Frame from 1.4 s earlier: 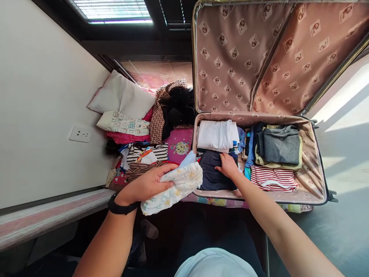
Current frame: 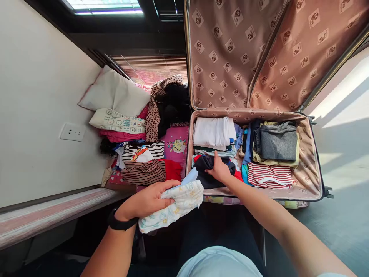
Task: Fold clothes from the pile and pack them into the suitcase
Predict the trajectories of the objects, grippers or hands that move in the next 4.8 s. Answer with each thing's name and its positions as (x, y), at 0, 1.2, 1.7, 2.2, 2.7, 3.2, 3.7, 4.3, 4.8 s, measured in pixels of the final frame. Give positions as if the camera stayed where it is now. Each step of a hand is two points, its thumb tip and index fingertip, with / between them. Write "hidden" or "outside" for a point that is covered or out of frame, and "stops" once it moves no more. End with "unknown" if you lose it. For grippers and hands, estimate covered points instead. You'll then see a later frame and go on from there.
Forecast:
navy folded shorts: (212, 168) (206, 176) (216, 172) (212, 133) stops
white patterned and blue clothes bundle: (172, 205) (184, 207) (185, 206) (193, 193) (212, 169) (218, 169) (216, 170) stops
brown striped garment: (144, 172) (144, 172) (144, 172) (144, 172) (144, 172) (144, 172) (144, 172) (140, 171) (156, 170)
left hand: (175, 203)/(183, 190) (182, 207)/(197, 198) (181, 208)/(199, 205) (192, 194)/(206, 190) (216, 161)/(215, 161) (210, 166)/(208, 159) (202, 169)/(201, 162) (161, 174)/(151, 173) unknown
right hand: (207, 170)/(212, 156) (215, 179)/(207, 171) (215, 171)/(208, 166) (208, 120)/(208, 115) (228, 155)/(218, 167) (225, 170)/(224, 163) (225, 170)/(232, 165) (224, 172)/(226, 169) (229, 178)/(229, 178)

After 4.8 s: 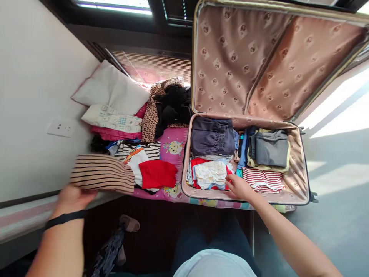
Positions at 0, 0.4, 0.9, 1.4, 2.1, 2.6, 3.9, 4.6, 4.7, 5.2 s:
brown striped garment: (154, 171) (183, 170) (252, 158) (239, 145) (236, 135) (240, 143) stops
red folded garment: (158, 174) (158, 174) (158, 174) (158, 174) (158, 174) (162, 172) (214, 176) (210, 175) stops
white shirt with orange print: (137, 162) (137, 162) (137, 162) (137, 162) (137, 162) (137, 162) (137, 162) (137, 162) (142, 170) (146, 169)
right hand: (226, 182)/(225, 182) (234, 171)/(214, 169) (257, 149)/(252, 145) (238, 127)/(234, 125) (231, 140)/(232, 131) (236, 159)/(238, 148) (220, 174)/(220, 167) (222, 183)/(221, 183) (221, 184)/(222, 184) (220, 186)/(221, 186)

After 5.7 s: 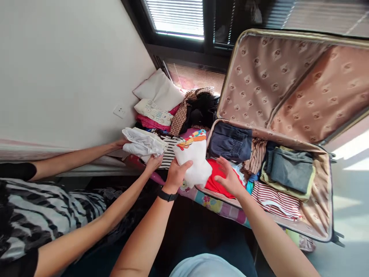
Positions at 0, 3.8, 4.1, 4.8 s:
white shirt with orange print: (193, 158) (259, 156) stops
plain white garment: hidden (143, 154) (145, 165) (215, 174)
left hand: (193, 160)/(191, 151) (140, 156)/(144, 156) (137, 167)/(146, 162) (209, 174)/(212, 171)
right hand: (215, 177)/(218, 160) (153, 149)/(157, 151) (168, 142)/(154, 151) (232, 169)/(229, 152)

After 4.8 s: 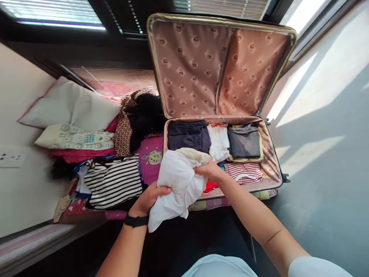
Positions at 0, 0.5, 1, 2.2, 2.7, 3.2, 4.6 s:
plain white garment: (178, 185) (245, 170) (244, 172) (245, 172) (243, 168) stops
black and white striped garment: (114, 182) (114, 182) (114, 182) (114, 182) (114, 182) (109, 183) (100, 216)
left hand: (171, 188)/(177, 181) (240, 166)/(238, 162) (239, 169)/(236, 161) (239, 178)/(240, 179) (169, 173)/(172, 174) unknown
right hand: (192, 172)/(186, 154) (263, 173)/(262, 163) (260, 174)/(260, 170) unknown

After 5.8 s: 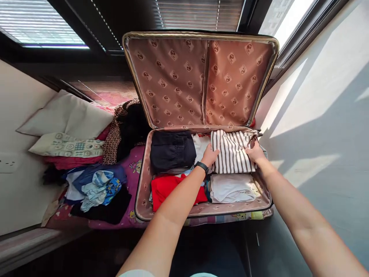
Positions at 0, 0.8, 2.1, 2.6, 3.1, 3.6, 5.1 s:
black and white striped garment: (233, 151) (229, 151) (215, 156) stops
pale blue and white garment: (95, 191) (95, 191) (92, 184) (54, 205) outside (27, 196) (72, 203)
left hand: (219, 151)/(215, 145) (232, 166)/(230, 149) (102, 186)/(101, 181) (37, 207)/(46, 204) (10, 214)/outside outside (78, 211)/(68, 221)

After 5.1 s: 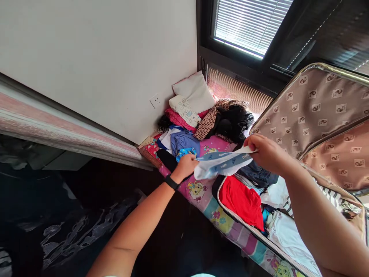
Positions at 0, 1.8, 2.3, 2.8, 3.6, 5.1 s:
pale blue and white garment: (223, 162) (192, 158) (206, 159) (270, 187) (248, 200) (248, 196)
left hand: (198, 163)/(193, 166) (169, 163)/(173, 165) (202, 158)/(203, 152) (246, 179)/(243, 167) (232, 184)/(230, 183) (182, 158)/(181, 155)
right hand: (249, 152)/(249, 151) (214, 140)/(216, 142) (222, 164)/(224, 160) (277, 198)/(267, 181) (249, 210)/(245, 203) (226, 188)/(223, 184)

